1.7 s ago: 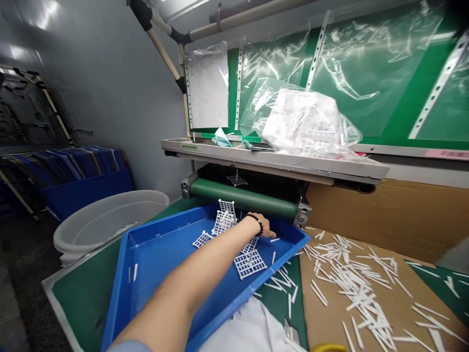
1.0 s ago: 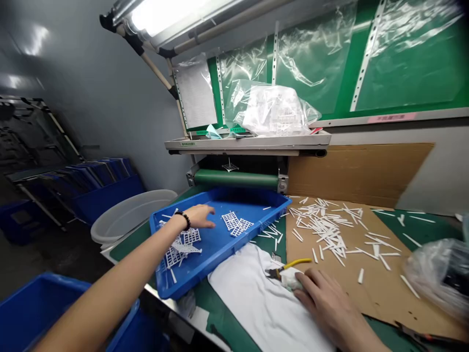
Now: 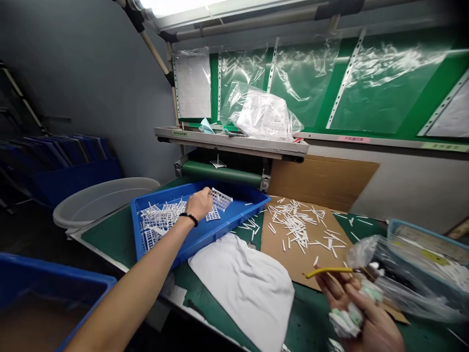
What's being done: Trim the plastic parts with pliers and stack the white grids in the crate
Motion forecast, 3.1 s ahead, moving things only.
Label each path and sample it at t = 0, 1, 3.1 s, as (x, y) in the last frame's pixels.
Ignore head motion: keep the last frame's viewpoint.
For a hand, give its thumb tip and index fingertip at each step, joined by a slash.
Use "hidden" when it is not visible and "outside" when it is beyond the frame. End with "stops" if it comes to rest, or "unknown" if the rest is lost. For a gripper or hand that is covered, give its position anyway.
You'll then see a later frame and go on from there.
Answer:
yellow-handled cutting pliers: (344, 286) (289, 270) hidden
white plastic grid: (221, 199) (235, 267) (230, 268)
left hand: (209, 199)/(212, 200) (243, 236)/(247, 236) (236, 283)/(224, 244)
right hand: (346, 285)/(347, 279) (285, 272)/(288, 276) unknown

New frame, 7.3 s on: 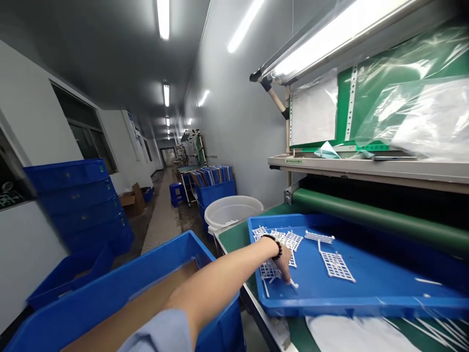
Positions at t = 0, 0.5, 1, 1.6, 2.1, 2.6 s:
white plastic grid: (289, 260) (290, 229) (358, 326) outside outside outside
left hand: (289, 285)/(281, 269) (294, 237)/(287, 228) (365, 330)/(360, 291) outside/(365, 326) outside/(373, 340) outside/(376, 343)

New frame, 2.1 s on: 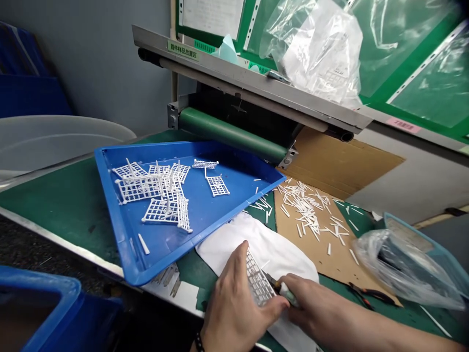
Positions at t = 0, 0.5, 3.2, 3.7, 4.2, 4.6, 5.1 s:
yellow-handled cutting pliers: (282, 290) (280, 287) hidden hidden (322, 276) (318, 276) (286, 280)
white plastic grid: (259, 280) (259, 279) outside hidden hidden hidden hidden
white plastic grid: (217, 185) (217, 185) (217, 185) (217, 185) (230, 185) (242, 218) (262, 273)
left hand: (276, 298)/(245, 242) (276, 300)/(246, 242) outside (220, 205)/(215, 184) (236, 200)/(223, 184) (310, 307)/(273, 267) (273, 283)/(261, 246)
right hand: (288, 307)/(286, 306) (286, 307)/(277, 302) unknown

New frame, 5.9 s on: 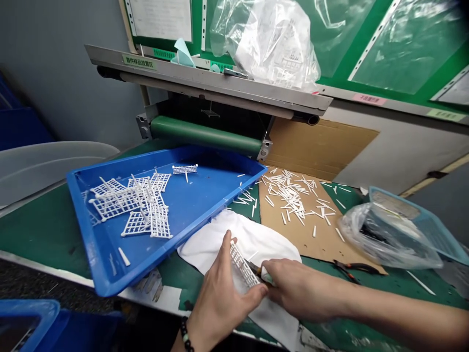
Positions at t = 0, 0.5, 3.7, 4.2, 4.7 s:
yellow-handled cutting pliers: (262, 274) (263, 277) hidden hidden (294, 267)
white plastic grid: (160, 220) (160, 220) (160, 220) (161, 203) (162, 180)
left hand: (255, 287)/(230, 234) (256, 289)/(232, 237) (137, 259)/(147, 220) unknown

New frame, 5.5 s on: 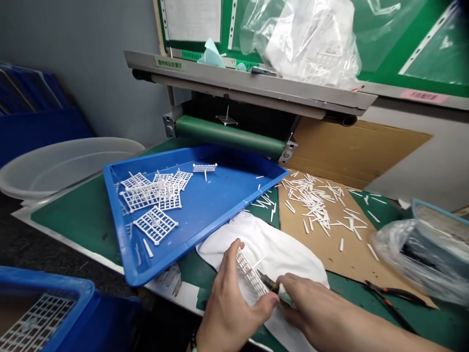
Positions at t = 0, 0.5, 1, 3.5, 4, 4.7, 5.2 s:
yellow-handled cutting pliers: (275, 286) (273, 285) (273, 291) hidden hidden (314, 271) (316, 281)
white plastic grid: (204, 168) (204, 168) (204, 168) (204, 168) (211, 169) (269, 270) (262, 274)
left hand: (264, 296)/(238, 242) (266, 304)/(238, 242) (267, 295)/(236, 239) (162, 210)/(172, 195) (205, 173)/(212, 161) (285, 300)/(284, 238) (273, 301)/(247, 239)
right hand: (292, 312)/(282, 305) (282, 306)/(267, 293) (287, 312)/(269, 301) unknown

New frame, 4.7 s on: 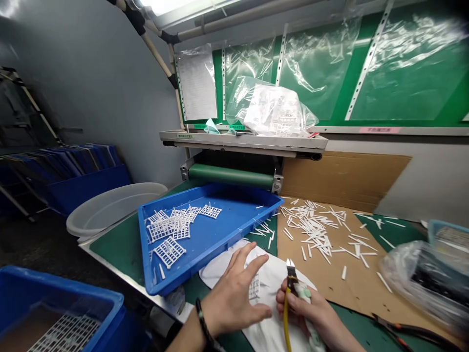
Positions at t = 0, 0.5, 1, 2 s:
yellow-handled cutting pliers: (292, 286) (291, 295) (271, 306) (272, 304)
left hand: (268, 314)/(267, 257) (262, 319)/(240, 260) (260, 316)/(242, 261) (247, 311)/(238, 258)
right hand: (292, 293)/(284, 289) (289, 319)/(286, 311) (277, 324)/(274, 323) (271, 314)/(270, 317)

